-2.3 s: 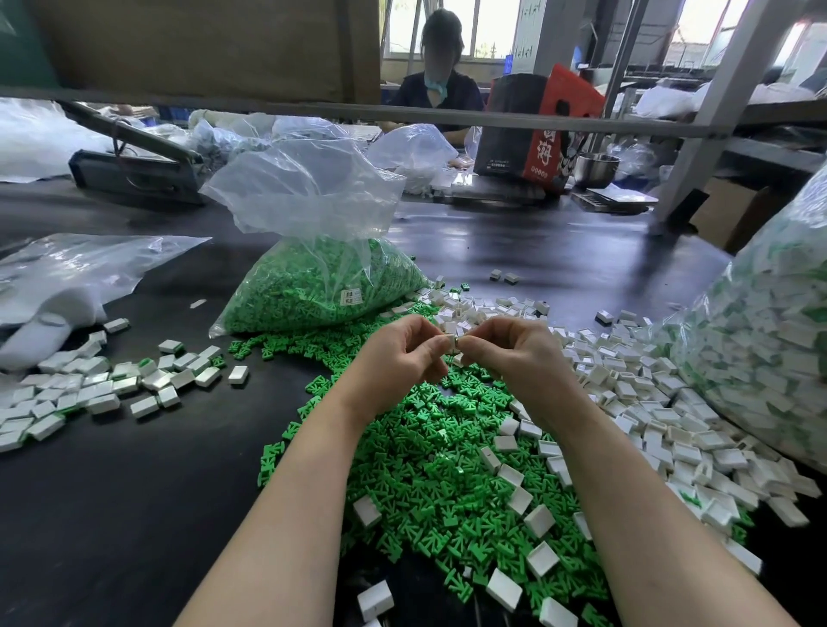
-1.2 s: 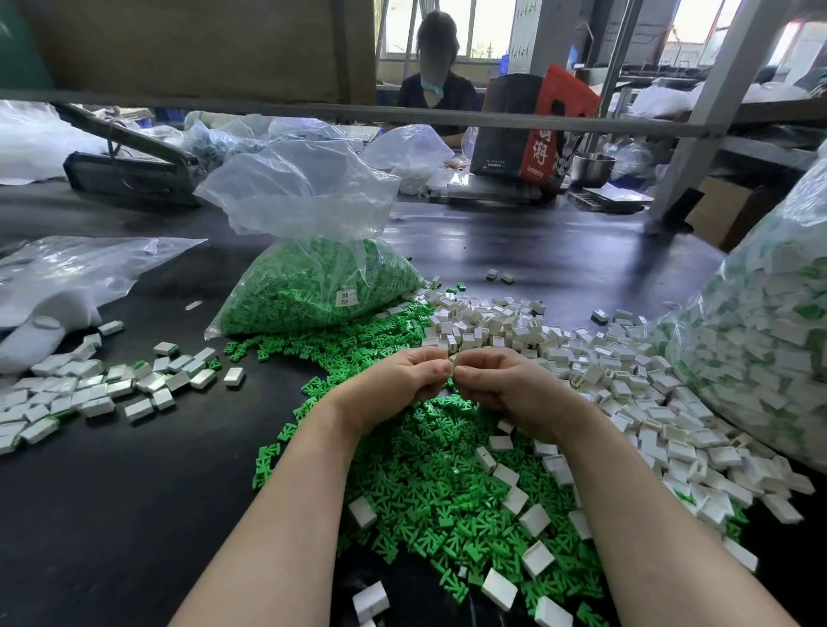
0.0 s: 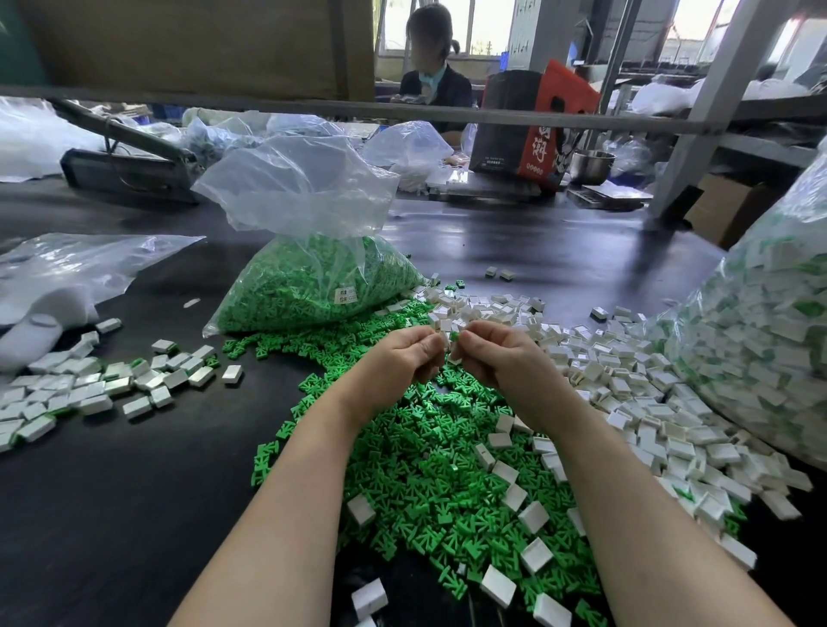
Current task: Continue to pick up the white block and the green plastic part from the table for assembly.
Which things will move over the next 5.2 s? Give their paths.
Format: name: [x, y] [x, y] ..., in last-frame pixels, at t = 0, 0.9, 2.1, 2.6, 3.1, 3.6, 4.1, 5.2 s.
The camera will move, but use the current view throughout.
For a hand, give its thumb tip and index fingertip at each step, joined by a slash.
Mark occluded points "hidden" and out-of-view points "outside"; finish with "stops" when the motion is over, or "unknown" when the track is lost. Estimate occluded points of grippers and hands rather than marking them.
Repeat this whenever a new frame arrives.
small white plastic block: [443, 339] [446, 352] [449, 359] [444, 368] [446, 346] [444, 359] [443, 369] [444, 344]
small green plastic clip: [452, 337] [450, 352] [451, 358] [450, 358] [448, 358] [447, 358] [444, 365] hidden
left hand: [441, 335]/[439, 365] [444, 355]/[454, 370] [450, 364]/[457, 380] [446, 370]/[450, 384] [444, 347]/[446, 367] [446, 363]/[443, 380] [444, 374]/[442, 390] [443, 338]/[446, 361]
right hand: [458, 338]/[454, 356] [448, 356]/[454, 376] [449, 371]/[444, 379] [440, 374]/[443, 392] [446, 351]/[439, 362] [441, 365]/[434, 380] [440, 376]/[443, 393] [446, 350]/[455, 378]

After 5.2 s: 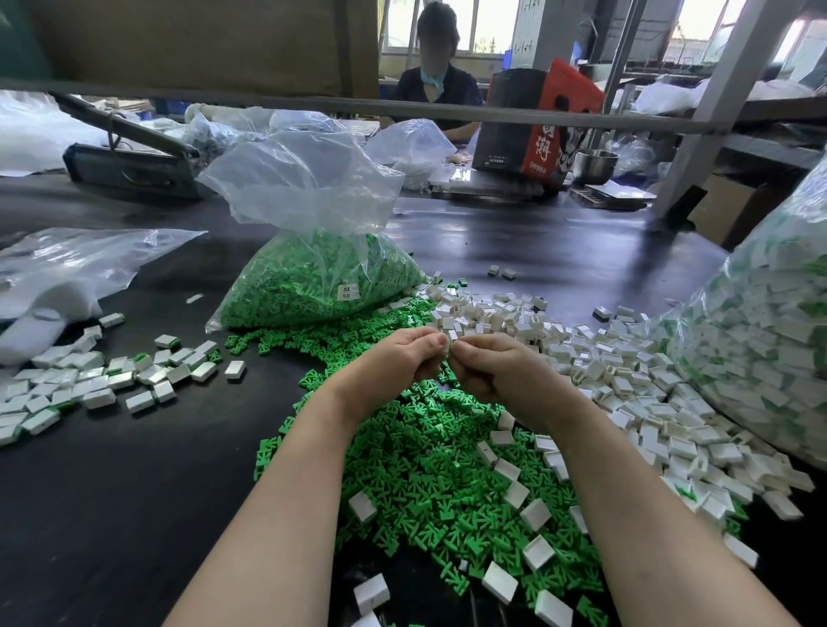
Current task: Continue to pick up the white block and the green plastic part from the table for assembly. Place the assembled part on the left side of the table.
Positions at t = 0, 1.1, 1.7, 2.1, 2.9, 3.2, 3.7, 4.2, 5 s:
small white plastic block: [447, 341] [451, 343] [456, 329] [456, 327] hidden hidden [458, 328] hidden hidden
left hand: [446, 336]/[449, 359] [448, 347]/[461, 362] [460, 332]/[476, 319] [455, 328]/[456, 329] [464, 334]/[459, 340] [462, 334]/[459, 341] [448, 331]/[453, 328] [323, 310]/[322, 316] [243, 351]/[224, 335]
right hand: [449, 347]/[458, 375] [456, 335]/[459, 371] [459, 315]/[432, 348] [461, 318]/[428, 344] [458, 328]/[438, 347] [457, 333]/[436, 346] [465, 322]/[438, 354] [472, 322]/[461, 348] [483, 322]/[476, 349]

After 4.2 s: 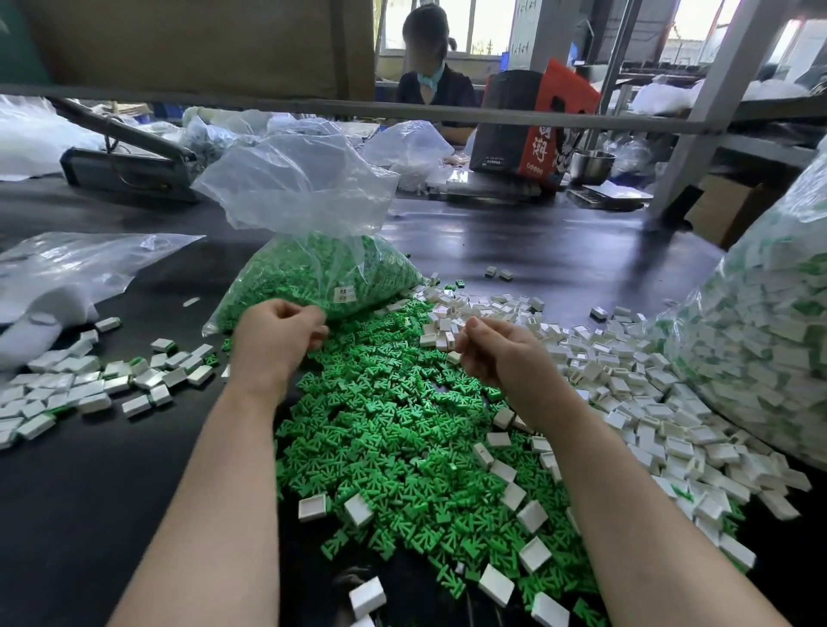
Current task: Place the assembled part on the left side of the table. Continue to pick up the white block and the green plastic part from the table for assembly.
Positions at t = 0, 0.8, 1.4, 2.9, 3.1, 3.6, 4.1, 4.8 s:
left hand: [320, 313]/[318, 318] [240, 354]/[220, 339] [283, 349]/[228, 339] [294, 340]/[247, 330] [305, 336]/[256, 331] [316, 344]/[279, 329] [403, 364]/[393, 333] [463, 348]/[471, 324]
right hand: [468, 323]/[457, 350] [480, 324]/[472, 351] [473, 332]/[469, 359] [473, 333]/[468, 361] [473, 333]/[469, 360] [478, 331]/[473, 358] [534, 359]/[538, 338] [448, 332]/[453, 318]

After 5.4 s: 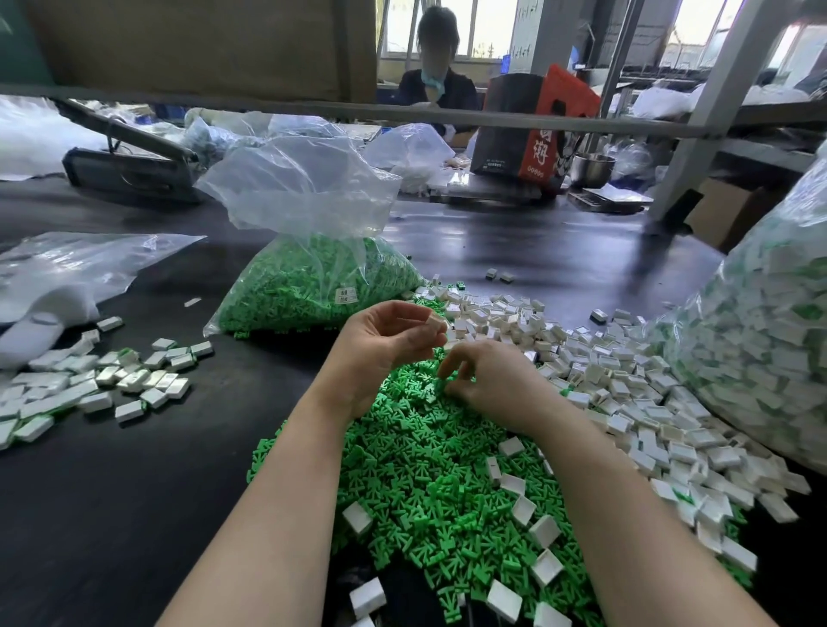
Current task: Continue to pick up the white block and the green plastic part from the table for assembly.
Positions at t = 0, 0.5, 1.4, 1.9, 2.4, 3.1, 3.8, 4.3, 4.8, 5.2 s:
small white plastic block: [435, 324] [428, 321] [443, 329] [442, 337] [447, 345] [450, 359] [450, 353] [450, 354] [450, 367] [446, 353]
small green plastic clip: [442, 384] [447, 324] [448, 324] [447, 337] [451, 345] [452, 358] hidden hidden hidden hidden
left hand: [437, 334]/[435, 319] [424, 320]/[421, 311] [444, 332]/[443, 323] [442, 335]/[435, 366] [438, 342]/[432, 361] [446, 361]/[433, 377] [449, 353]/[444, 375] [449, 355]/[445, 375] [451, 367]/[441, 385] [444, 351]/[438, 372]
right hand: [441, 384]/[436, 374] [453, 336]/[453, 325] [450, 332]/[453, 323] [451, 339]/[454, 363] [452, 350]/[461, 372] [448, 369]/[446, 385] [451, 358]/[443, 374] [452, 364]/[439, 375] [451, 375]/[438, 381] [450, 354]/[459, 376]

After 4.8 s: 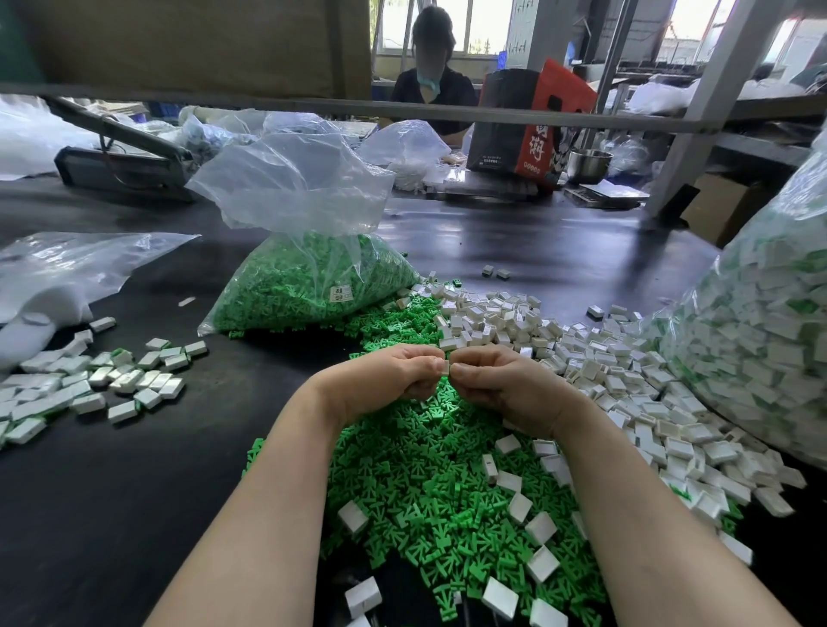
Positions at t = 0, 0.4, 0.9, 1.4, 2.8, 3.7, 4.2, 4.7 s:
small white plastic block: [446, 365] [442, 350] [437, 338] [440, 343] [447, 362] [447, 368] [446, 372] [437, 358]
left hand: [446, 364]/[436, 383] [440, 348]/[434, 370] [436, 337]/[435, 361] [434, 340]/[433, 363] [445, 358]/[432, 376] [446, 366]/[434, 382] [444, 372]/[429, 389] [438, 357]/[430, 378]
right hand: [447, 373]/[434, 379] [446, 352]/[455, 374] [448, 336]/[453, 361] [445, 346]/[453, 368] [448, 365]/[457, 383] [446, 372]/[454, 390] [443, 378]/[446, 394] [439, 359]/[451, 387]

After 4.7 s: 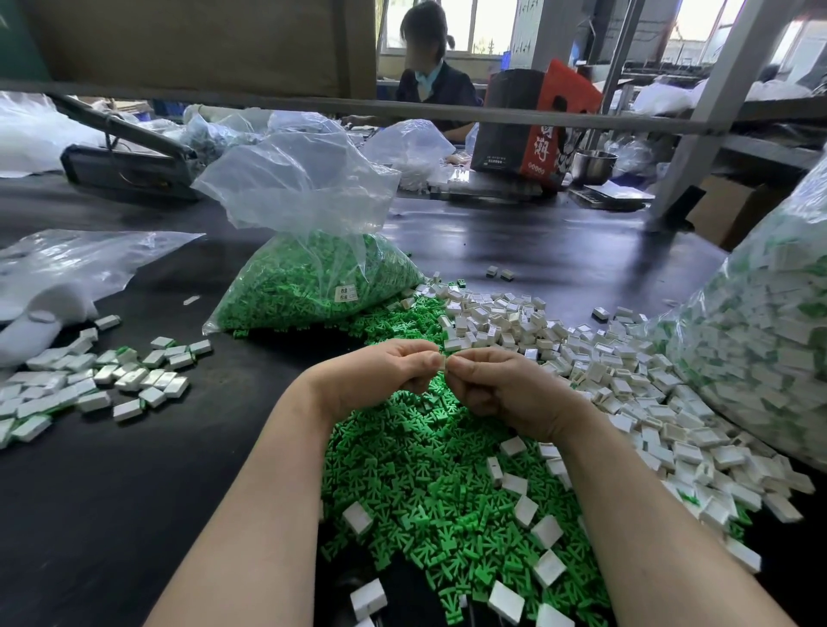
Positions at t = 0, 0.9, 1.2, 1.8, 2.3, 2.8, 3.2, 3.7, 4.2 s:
small white plastic block: [442, 359] [435, 342] [437, 347] [448, 365] [441, 352] [450, 338] [458, 325] stops
small green plastic clip: hidden [444, 341] [443, 344] hidden hidden hidden [460, 326] stops
left hand: [443, 358]/[435, 379] [436, 338]/[431, 359] [440, 345]/[426, 366] [447, 363]/[438, 385] [440, 353]/[440, 373] [446, 340]/[450, 334] [453, 330]/[457, 318] [457, 327]/[464, 316] [460, 330]/[466, 334]
right hand: [445, 360]/[456, 388] [446, 340]/[447, 361] [444, 346]/[446, 363] [446, 365]/[449, 384] [441, 347]/[445, 372] [460, 311]/[443, 375] [462, 308]/[444, 347] [467, 307]/[445, 345] [465, 313]/[437, 337]

